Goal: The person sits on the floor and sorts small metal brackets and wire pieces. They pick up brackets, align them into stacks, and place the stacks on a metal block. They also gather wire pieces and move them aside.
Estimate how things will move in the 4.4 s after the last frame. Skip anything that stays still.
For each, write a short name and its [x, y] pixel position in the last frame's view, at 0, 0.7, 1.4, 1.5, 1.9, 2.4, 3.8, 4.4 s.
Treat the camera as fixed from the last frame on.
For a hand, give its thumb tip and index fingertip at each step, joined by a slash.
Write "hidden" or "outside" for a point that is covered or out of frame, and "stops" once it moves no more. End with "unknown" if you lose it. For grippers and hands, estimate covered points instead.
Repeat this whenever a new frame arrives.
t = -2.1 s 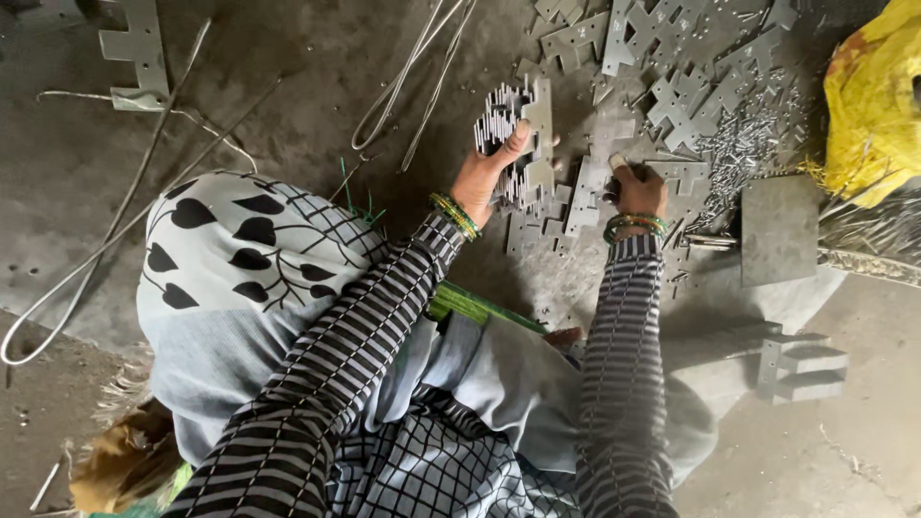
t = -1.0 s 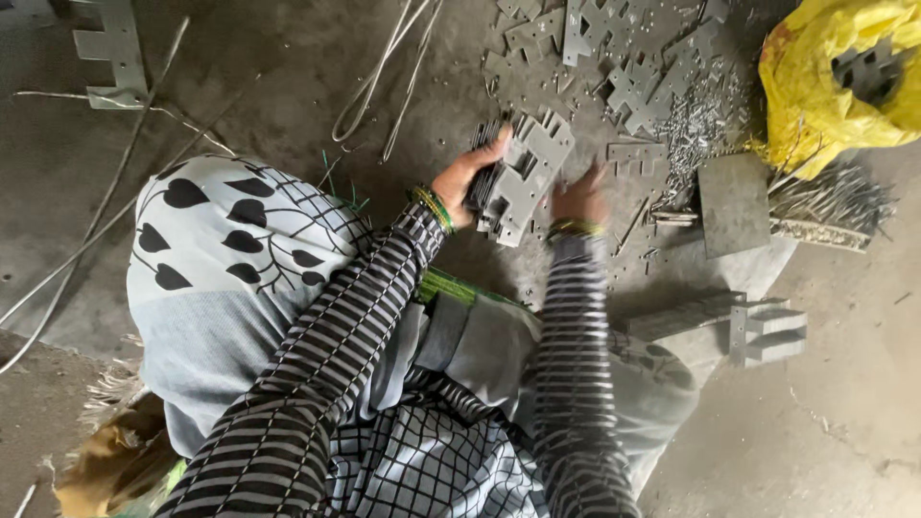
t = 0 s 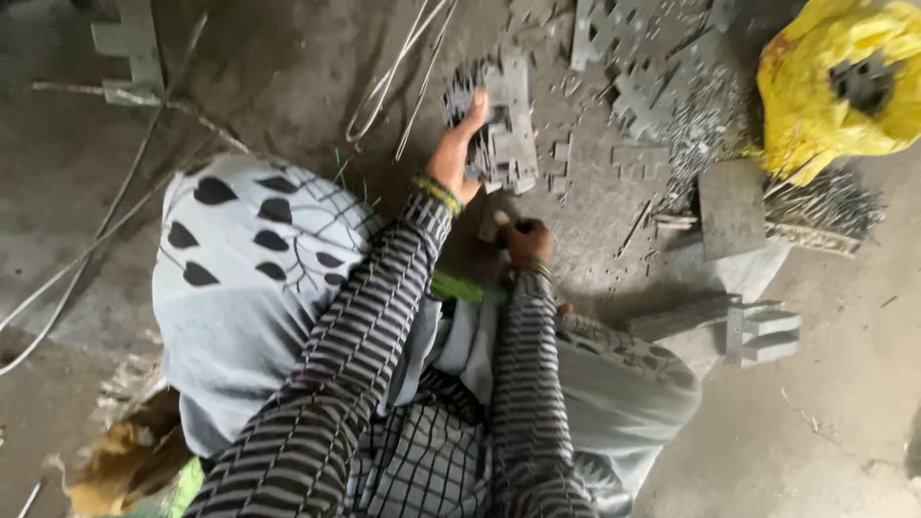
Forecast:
stack of notched metal brackets: [497, 122] [539, 158] [546, 152] [546, 154] [518, 165] [492, 188] [679, 272] [737, 369]
left hand: [478, 101]/[513, 102] [511, 121]/[532, 140] [520, 101]/[550, 119] [524, 109]/[549, 124] [499, 134]/[520, 138] [462, 209]/[478, 122] [633, 302]/[658, 233] [701, 345]/[759, 297]
right hand: [499, 223]/[518, 226] [582, 121]/[603, 111] [878, 130]/[880, 123] [788, 144]/[800, 125] [492, 203]/[539, 168] [494, 215]/[522, 171] [663, 313]/[723, 260] [700, 376]/[770, 391]

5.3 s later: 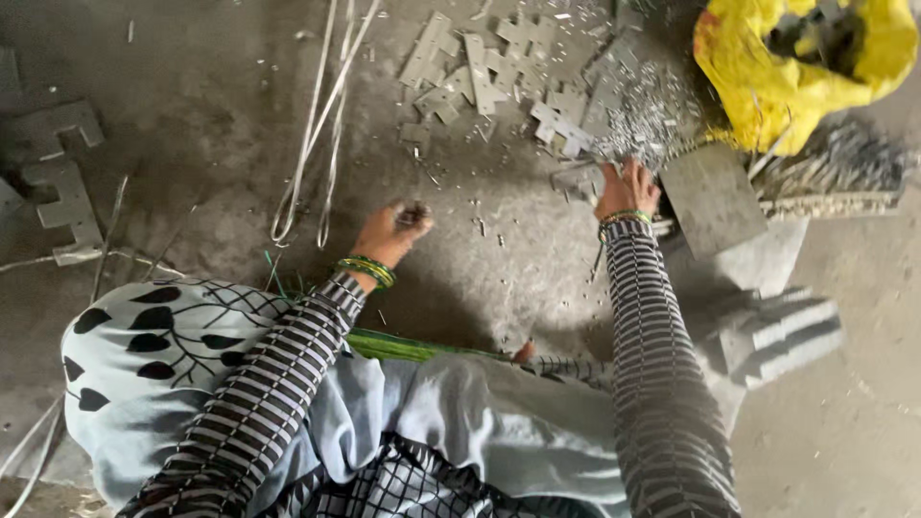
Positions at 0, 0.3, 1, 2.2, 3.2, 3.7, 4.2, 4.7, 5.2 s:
stack of notched metal brackets: hidden hidden [418, 188] [419, 223] [414, 208] [406, 225] [385, 201] [387, 206] [400, 212]
flat notched metal bracket: [578, 180] [556, 200] [419, 189] hidden hidden hidden hidden hidden hidden
flat notched metal bracket: hidden hidden hidden hidden hidden hidden hidden [427, 144] [446, 221]
left hand: [433, 222]/[428, 215] [441, 221]/[438, 217] [420, 196]/[433, 194] [417, 188]/[440, 209] [420, 186]/[426, 204] [394, 179]/[424, 207] [364, 163]/[403, 173] [377, 163]/[409, 183] [376, 171]/[421, 187]
right hand: [611, 198]/[608, 165] [569, 229]/[593, 198] [528, 156]/[555, 117] [508, 209]/[527, 180] [480, 195]/[486, 182] [498, 193]/[528, 187] [456, 86]/[480, 44] [468, 174]/[478, 129] [513, 207]/[527, 182]

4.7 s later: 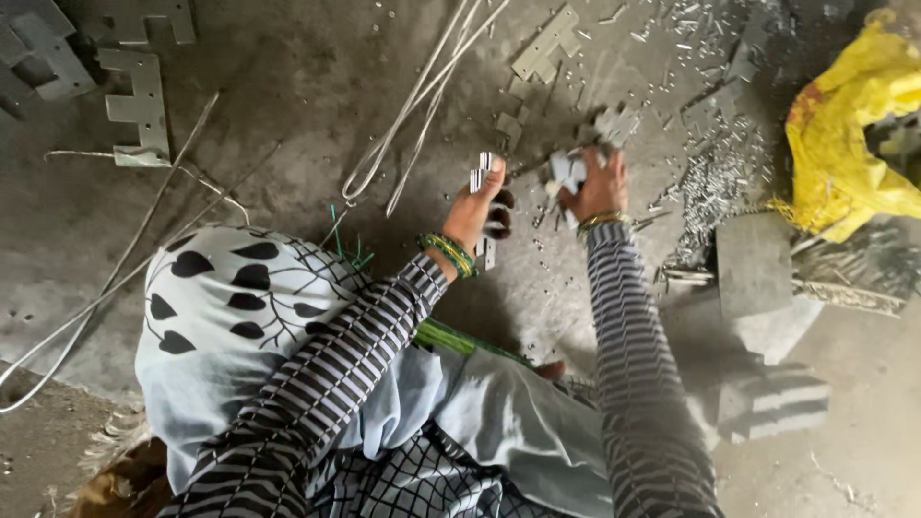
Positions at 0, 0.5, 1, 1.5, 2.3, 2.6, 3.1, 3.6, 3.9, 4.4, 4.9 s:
stack of notched metal brackets: [485, 209] [496, 219] [504, 217] [502, 211] [516, 252] [501, 203] [508, 190] [472, 153] [469, 156] [489, 152] [485, 162]
flat notched metal bracket: [567, 170] [568, 261] [568, 261] [568, 261] [533, 262] hidden hidden hidden hidden hidden hidden
left hand: [496, 166]/[510, 190] [495, 175]/[520, 197] [512, 182]/[526, 196] [513, 182]/[524, 209] [530, 212]/[537, 202] [515, 173]/[525, 201] [489, 146]/[535, 183] [471, 127]/[495, 143] [456, 125]/[491, 138] [474, 119]/[507, 134] [480, 131]/[503, 145]
right hand: [557, 190]/[584, 148] [590, 237]/[612, 217] [581, 223]/[578, 211] [606, 210]/[613, 204] [583, 219]/[590, 207] [527, 256]/[549, 263] [551, 77]/[552, 38] [594, 101]/[588, 75] [562, 134]/[559, 123] [719, 50]/[746, 43] [622, 145]/[648, 117]

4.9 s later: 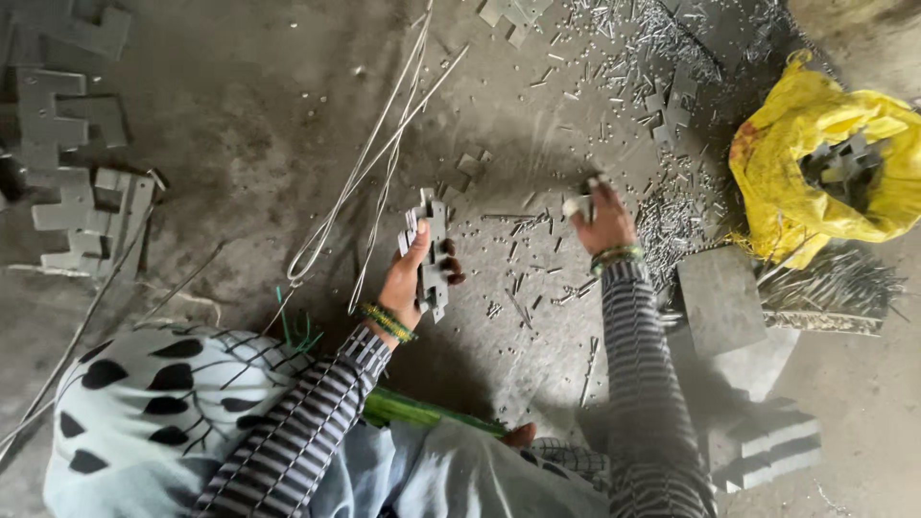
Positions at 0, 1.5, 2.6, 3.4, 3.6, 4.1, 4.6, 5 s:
stack of notched metal brackets: [429, 252] [440, 259] [448, 289] [364, 232] [367, 234] [365, 231] [360, 227] [355, 229]
flat notched metal bracket: [466, 171] [466, 171] [466, 171] [457, 186] [456, 167] [462, 156] [500, 159] [483, 178]
left hand: [418, 225]/[447, 230] [437, 232]/[464, 241] [446, 236]/[472, 241] [363, 213]/[379, 212] [363, 205]/[360, 206] [358, 205]/[372, 210] stops
right hand: [571, 207]/[593, 178] [621, 162]/[660, 123] [562, 235]/[568, 223] [462, 202]/[479, 198] [455, 194]/[476, 184] [434, 188]/[473, 175] [507, 191]/[526, 177] [482, 199]/[521, 176]

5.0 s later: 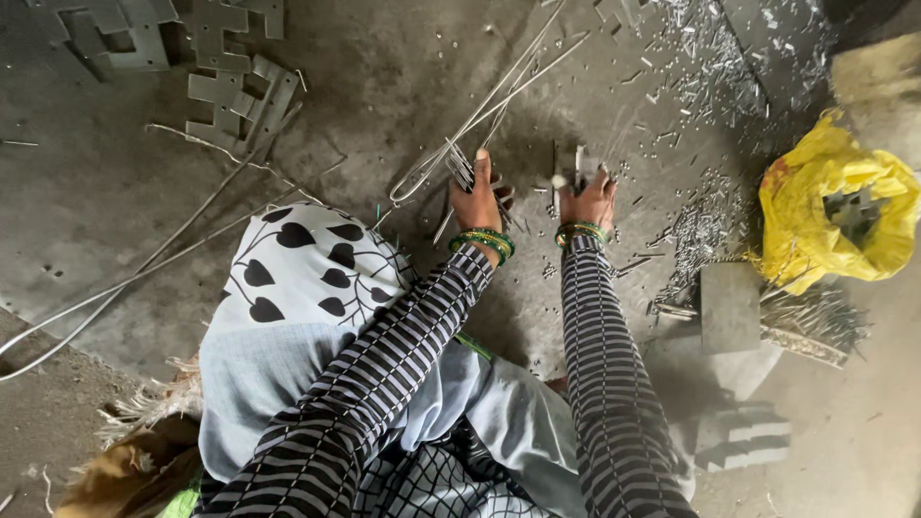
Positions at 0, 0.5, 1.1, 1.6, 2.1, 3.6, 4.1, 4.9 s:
stack of notched metal brackets: [469, 176] [472, 180] [469, 175] [482, 184] [491, 185] [527, 245] [524, 260] [627, 341]
flat notched metal bracket: [570, 164] [570, 177] [548, 219] [664, 217] [612, 259] hidden hidden hidden
left hand: [481, 152]/[480, 165] [487, 154]/[481, 165] [482, 153]/[467, 163] [488, 154]/[494, 173] [498, 154]/[503, 171] [517, 261]/[508, 204] [495, 265]/[516, 236] [600, 350]/[608, 308]
right hand: [562, 183]/[604, 170] [561, 199]/[587, 184] [535, 243]/[554, 238] [655, 237]/[664, 242] [615, 283]/[619, 278] [540, 279]/[560, 254] [515, 276]/[570, 258] [643, 376]/[668, 340]

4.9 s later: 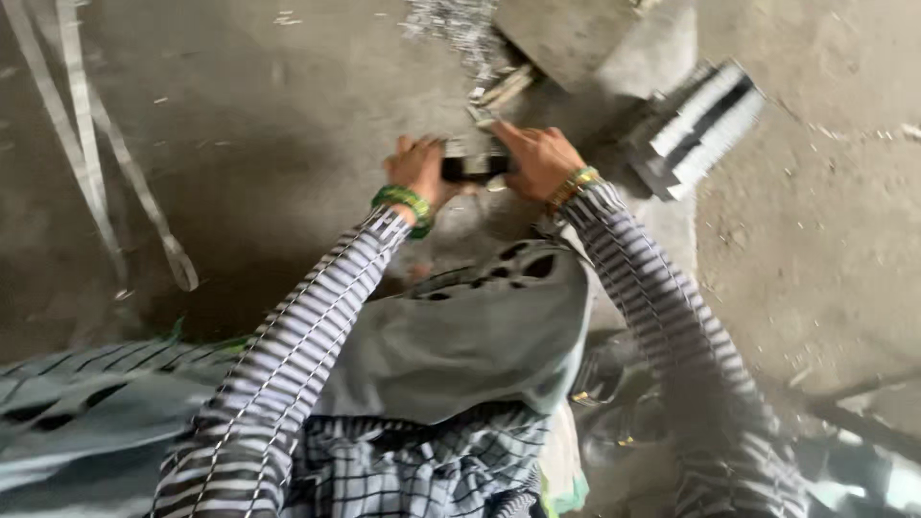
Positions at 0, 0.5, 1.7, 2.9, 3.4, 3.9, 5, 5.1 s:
stack of notched metal brackets: [475, 163] [690, 176] hidden hidden hidden hidden hidden hidden
long twisted wire rod: [137, 187] [137, 187] [137, 187] hidden outside outside outside outside
V-shaped looped wire: [79, 144] [79, 144] [103, 107] hidden outside [13, 105] [3, 93] [7, 95]
left hand: [471, 191]/[446, 148] [634, 181]/[677, 124] [199, 202]/[150, 184] [139, 106]/[155, 110] [228, 195]/[169, 162] [230, 173]/[203, 147] stops
right hand: [508, 179]/[493, 128] [660, 209]/[723, 185] [548, 153]/[564, 117] [272, 230]/[251, 208] [338, 219]/[339, 192] [356, 5]/outside [346, 86]/[344, 54] [341, 135]/[343, 107]

